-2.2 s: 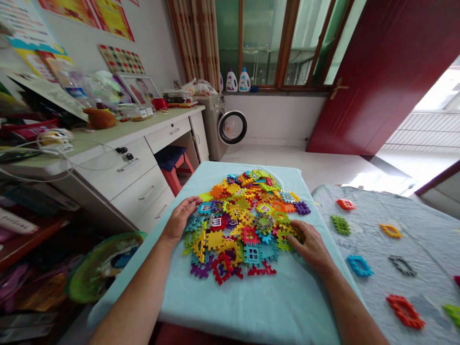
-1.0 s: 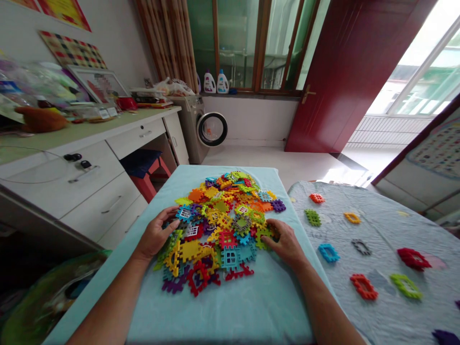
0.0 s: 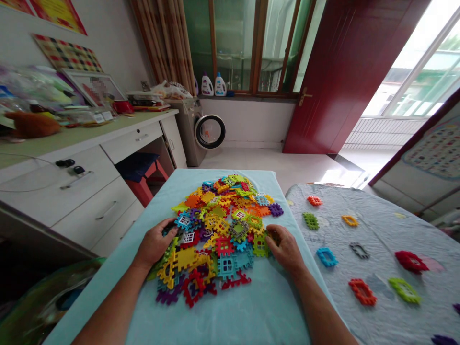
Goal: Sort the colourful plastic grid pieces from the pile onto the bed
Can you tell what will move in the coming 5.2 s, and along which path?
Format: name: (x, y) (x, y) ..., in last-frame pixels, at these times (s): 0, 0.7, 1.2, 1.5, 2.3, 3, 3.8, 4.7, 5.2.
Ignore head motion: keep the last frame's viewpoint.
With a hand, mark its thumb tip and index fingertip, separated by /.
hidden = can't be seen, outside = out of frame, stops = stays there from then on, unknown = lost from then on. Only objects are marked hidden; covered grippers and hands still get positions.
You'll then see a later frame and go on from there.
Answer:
bright blue square grid piece: hidden hidden hidden hidden (235, 224) (235, 224) (237, 223) (295, 264) (313, 265)
left hand: (177, 226)/(178, 221) (177, 225)/(177, 220) (175, 220)/(175, 216) (222, 234)/(225, 224) (224, 217)/(228, 210) (239, 276)/(241, 250) (259, 277)/(264, 270) (279, 284)/(283, 274) (268, 280)/(281, 275)
right hand: (268, 237)/(265, 231) (272, 241)/(264, 231) (275, 236)/(270, 227) (277, 231)/(273, 225) (276, 233)/(272, 227) (266, 238)/(260, 236) (241, 221)/(236, 220) (306, 275)/(302, 246) (311, 272)/(310, 252)

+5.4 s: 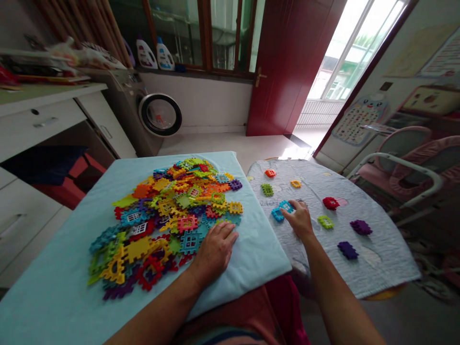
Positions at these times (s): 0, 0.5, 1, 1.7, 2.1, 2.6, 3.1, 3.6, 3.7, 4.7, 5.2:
bright blue square grid piece: (286, 207) (277, 212) stops
left hand: (229, 245)/(240, 236) (228, 245)/(239, 237) (227, 245)/(239, 236) (229, 248)/(238, 238) (232, 248)/(236, 241) (233, 249)/(235, 246) (234, 249)/(235, 245) (188, 204)/(186, 188) (188, 204)/(186, 189) (193, 176)/(189, 165) (192, 189)/(194, 179)
right hand: (282, 209)/(286, 203) (275, 215)/(281, 207) (272, 212)/(277, 207) (232, 199)/(232, 189) (218, 207)/(220, 200) (215, 211)/(215, 208) (222, 204)/(219, 201) (223, 204)/(221, 201) stops

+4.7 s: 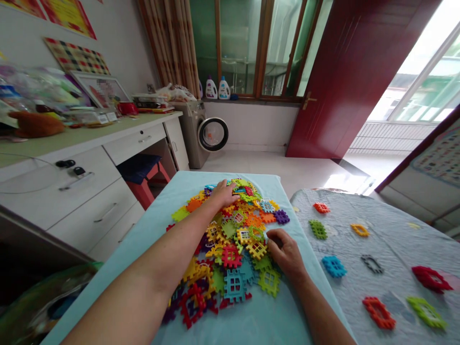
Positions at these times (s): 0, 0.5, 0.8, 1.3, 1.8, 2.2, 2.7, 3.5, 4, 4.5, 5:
bright blue window grid piece: hidden hidden hidden hidden hidden (240, 198) (240, 198) (238, 203) (246, 230) (260, 241) (277, 238)
left hand: (238, 197)/(236, 185) (236, 212)/(239, 201) (230, 218)/(237, 216) (236, 198)/(237, 191) (243, 198)/(241, 189) (235, 202)/(239, 197) (222, 221)/(227, 225) (237, 208)/(237, 199) (240, 236)/(248, 216) (235, 252)/(238, 232) (231, 258)/(229, 245)
right hand: (270, 240)/(266, 239) (270, 241)/(266, 239) (270, 241)/(266, 239) (269, 240)/(266, 239) (270, 241)/(266, 239) (270, 241)/(266, 240) (269, 241)/(266, 240) (270, 242)/(266, 239) (261, 243)/(263, 221) (257, 248)/(259, 229) (273, 242)/(275, 224)

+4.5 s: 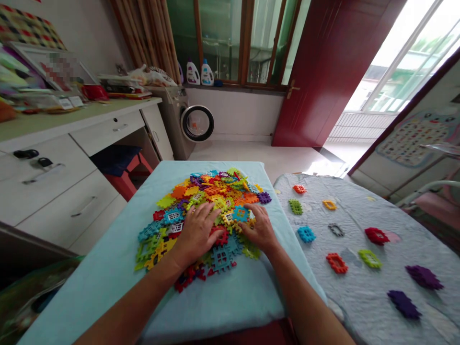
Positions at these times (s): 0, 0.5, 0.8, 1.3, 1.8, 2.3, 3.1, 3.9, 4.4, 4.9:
bright blue window grid piece: (241, 214) (255, 210) (301, 213) (306, 232) stops
teal window grid piece: (221, 257) (221, 257) (221, 257) (221, 257) (221, 257) (221, 257) (221, 257) (230, 249) (246, 240) (269, 244)
left hand: (221, 228)/(223, 211) (217, 233)/(215, 224) (213, 231)/(213, 223) (218, 258)/(218, 233) (212, 263)/(218, 235) (219, 272)/(218, 237) (222, 276)/(225, 244) (212, 254)/(210, 250) (210, 250)/(212, 243) (205, 247)/(207, 243)
right hand: (240, 223)/(242, 207) (255, 217)/(256, 202) (298, 218)/(303, 208) (303, 233)/(313, 228) (303, 233)/(313, 227) (287, 214)/(289, 205) (260, 219)/(259, 216) (222, 261)/(211, 248) (249, 239)/(247, 229) (270, 245)/(272, 231)

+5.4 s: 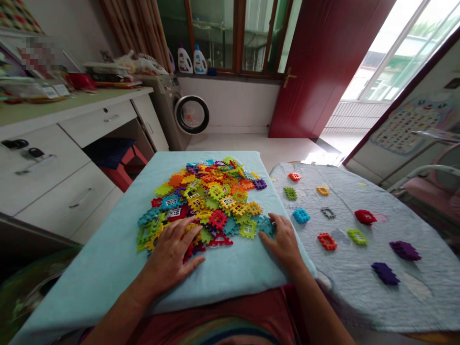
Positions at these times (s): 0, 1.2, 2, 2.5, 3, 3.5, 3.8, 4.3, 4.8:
left hand: (202, 252)/(203, 228) (199, 247)/(198, 227) (196, 244)/(196, 229) (188, 237)/(192, 226) (187, 238)/(191, 226) (186, 237)/(187, 225) (182, 237)/(188, 225) (182, 236)/(181, 225) (185, 235)/(179, 222)

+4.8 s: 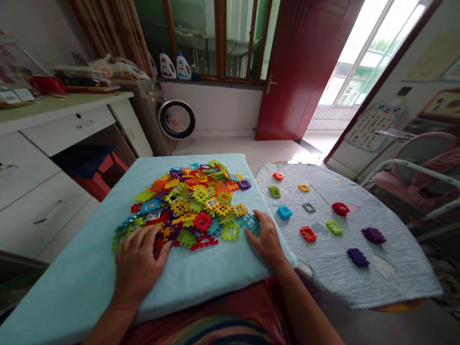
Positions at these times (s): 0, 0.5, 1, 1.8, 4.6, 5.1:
teal window grid piece: (249, 223) (249, 225) (253, 227) hidden (255, 249) (255, 249)
left hand: (167, 240)/(161, 227) (168, 238)/(163, 224) (168, 239)/(158, 226) (148, 206)/(144, 200) unknown
right hand: (249, 229)/(251, 212) (249, 229)/(251, 212) (246, 230)/(250, 213) (206, 196)/(204, 194) (300, 187)/(306, 187) (298, 188)/(305, 186)

